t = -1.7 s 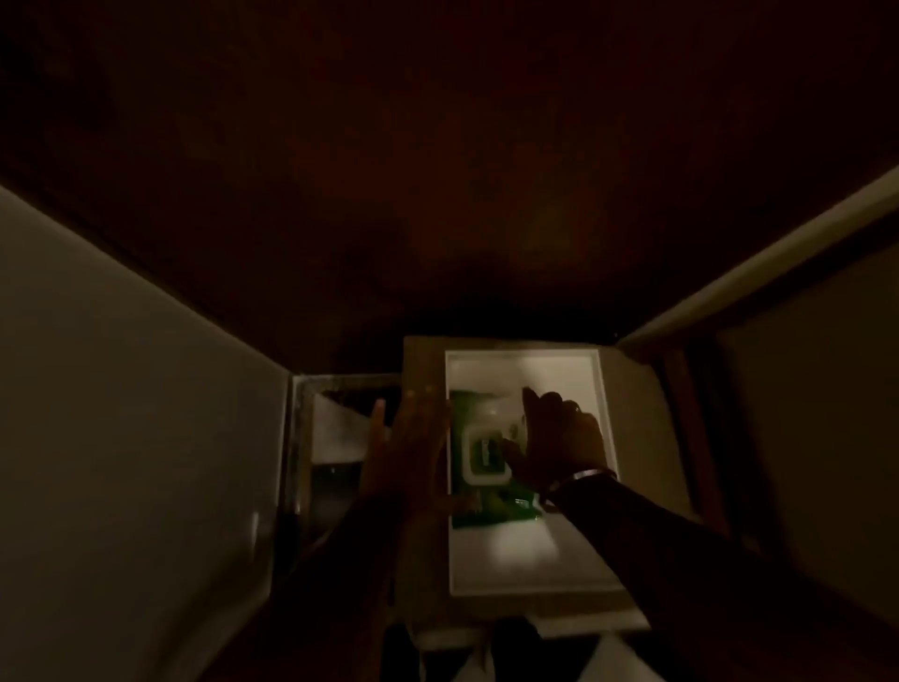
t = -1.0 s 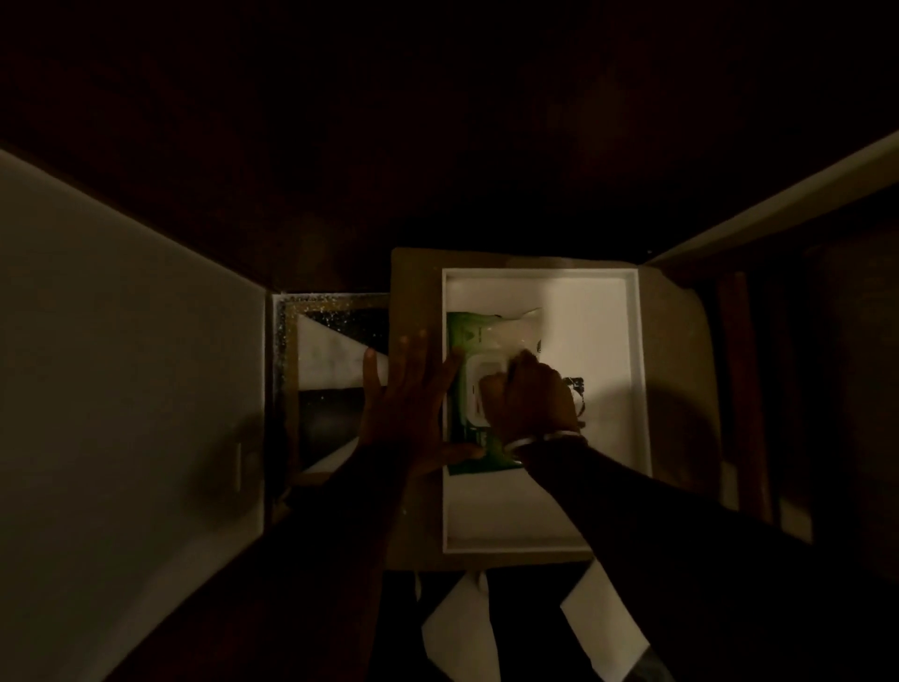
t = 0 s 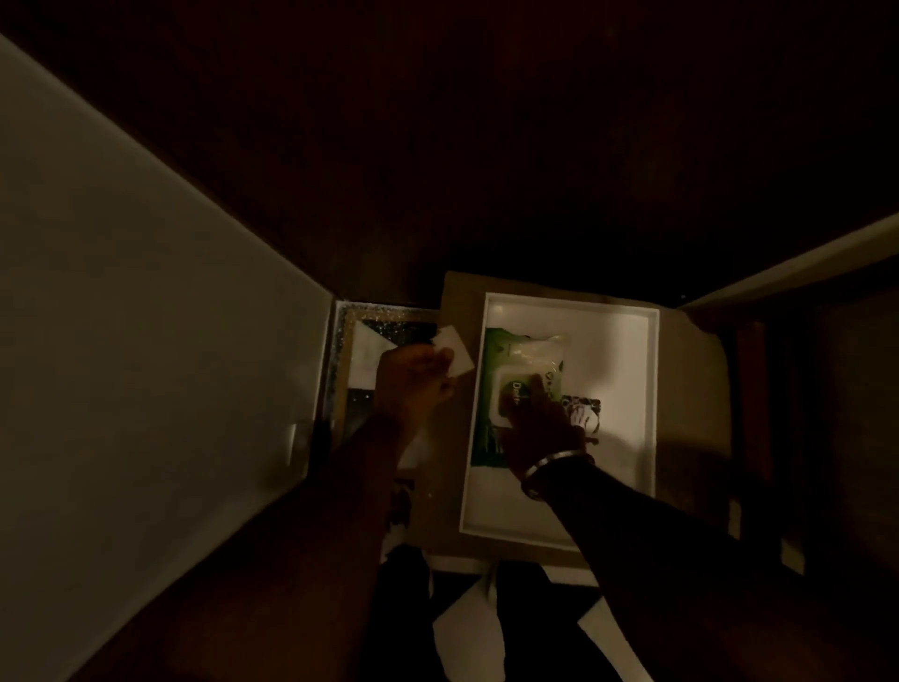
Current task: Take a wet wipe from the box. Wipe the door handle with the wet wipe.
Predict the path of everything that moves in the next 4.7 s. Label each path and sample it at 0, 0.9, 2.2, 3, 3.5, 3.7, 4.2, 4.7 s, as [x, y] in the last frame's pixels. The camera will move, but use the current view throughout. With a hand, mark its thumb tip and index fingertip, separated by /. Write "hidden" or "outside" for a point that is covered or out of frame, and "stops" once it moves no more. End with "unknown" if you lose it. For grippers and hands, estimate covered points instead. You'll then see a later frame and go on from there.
white wet wipe: [452, 352] hidden outside outside outside outside outside outside

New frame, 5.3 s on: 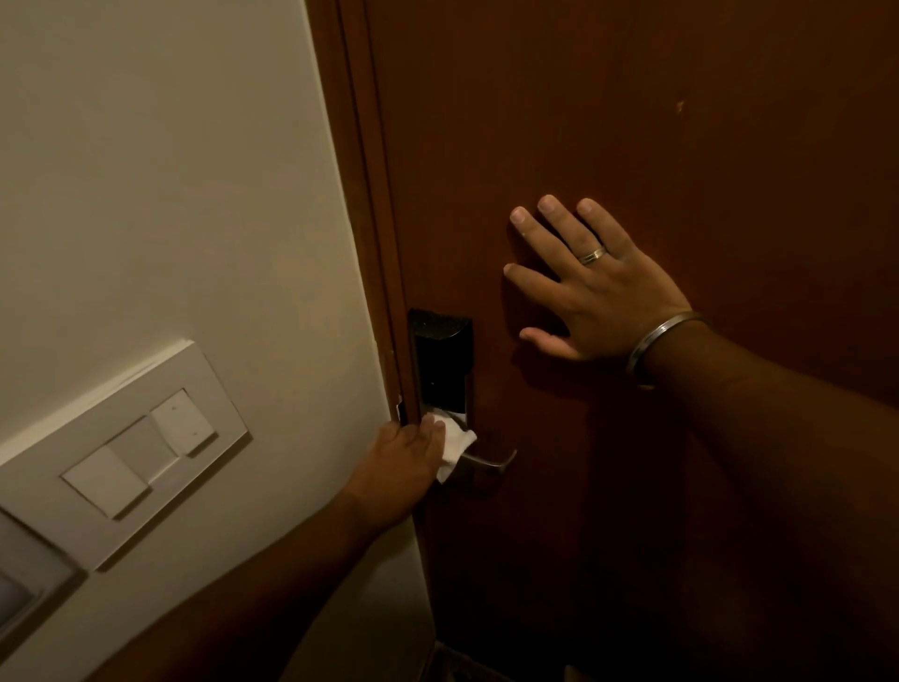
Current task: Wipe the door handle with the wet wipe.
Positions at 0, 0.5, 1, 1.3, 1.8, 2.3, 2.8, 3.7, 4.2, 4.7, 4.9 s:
white wet wipe: [451, 444] [456, 442] [449, 445] [452, 448] [455, 449] [458, 447] [454, 446] [454, 441] [451, 434] [457, 446] [505, 462]
left hand: [412, 479]/[426, 430] [437, 455]/[439, 424] [430, 458]/[441, 427] [439, 457]/[445, 423] [443, 459]/[451, 419] [437, 457]/[440, 432] [442, 471]/[447, 419] [443, 439]/[441, 424] [439, 476]/[449, 442] [444, 462]/[456, 448] [480, 494]/[489, 473]

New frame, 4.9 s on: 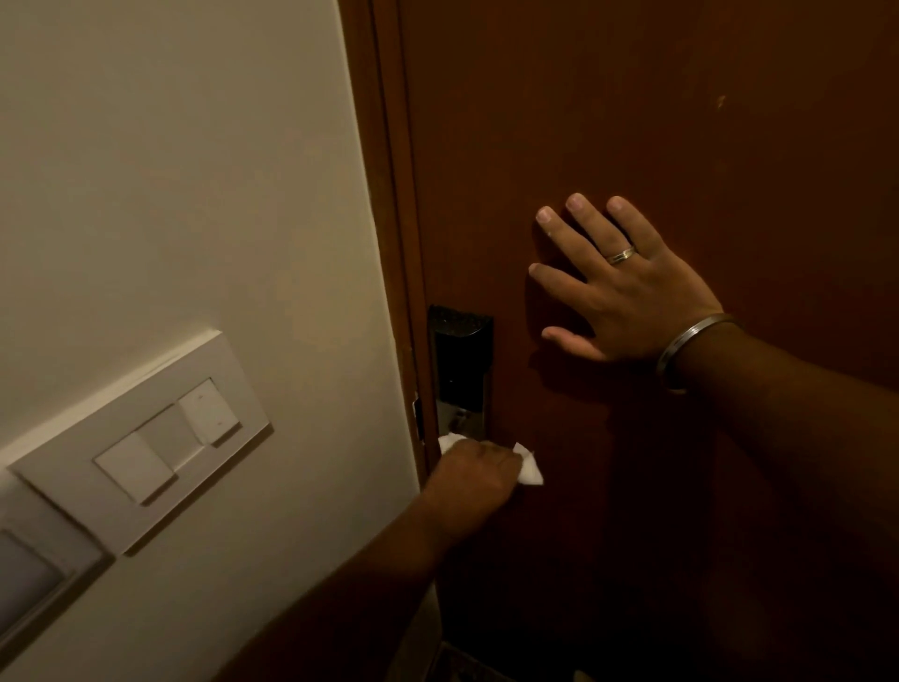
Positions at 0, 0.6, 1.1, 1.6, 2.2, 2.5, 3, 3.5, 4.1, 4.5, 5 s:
white wet wipe: [521, 463] [523, 460] [491, 452] [478, 451] [481, 451] [536, 460] [514, 469] [501, 464] [476, 452] [501, 458] [553, 463]
left hand: [495, 494]/[504, 474] [516, 484]/[513, 470] [537, 475]/[520, 479] [472, 458]/[477, 455] [474, 465]/[476, 456] [517, 490]/[525, 451] [502, 476]/[502, 470] [490, 473]/[488, 464] [453, 454]/[476, 433] [474, 463]/[496, 435] [547, 469]/[559, 457]

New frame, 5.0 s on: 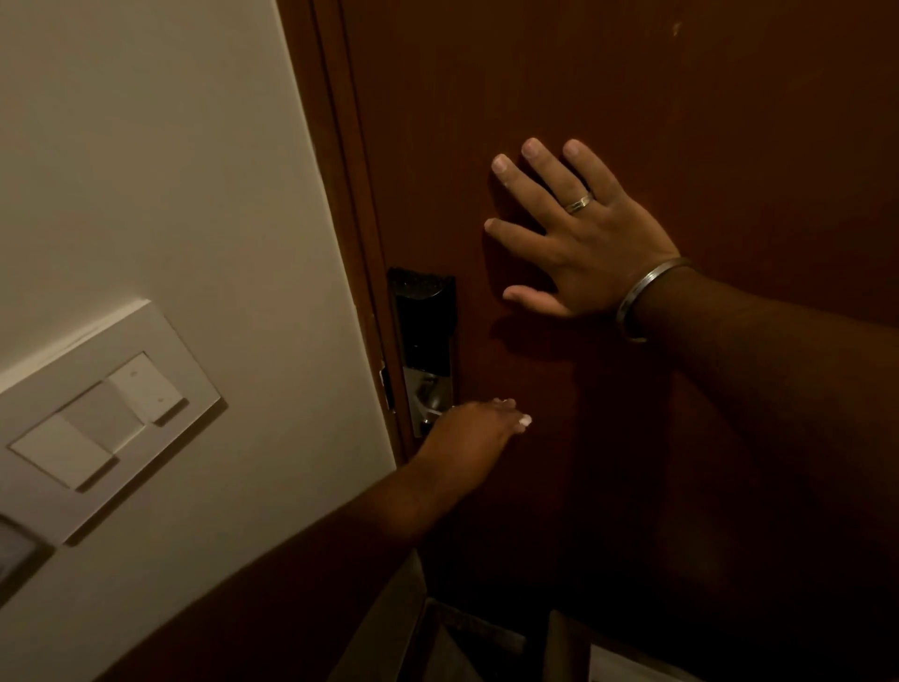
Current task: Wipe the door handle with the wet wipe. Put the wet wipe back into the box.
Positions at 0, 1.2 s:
white wet wipe: [521, 420] outside
left hand: [515, 426]/[527, 414] outside
right hand: [506, 279]/[500, 206] outside

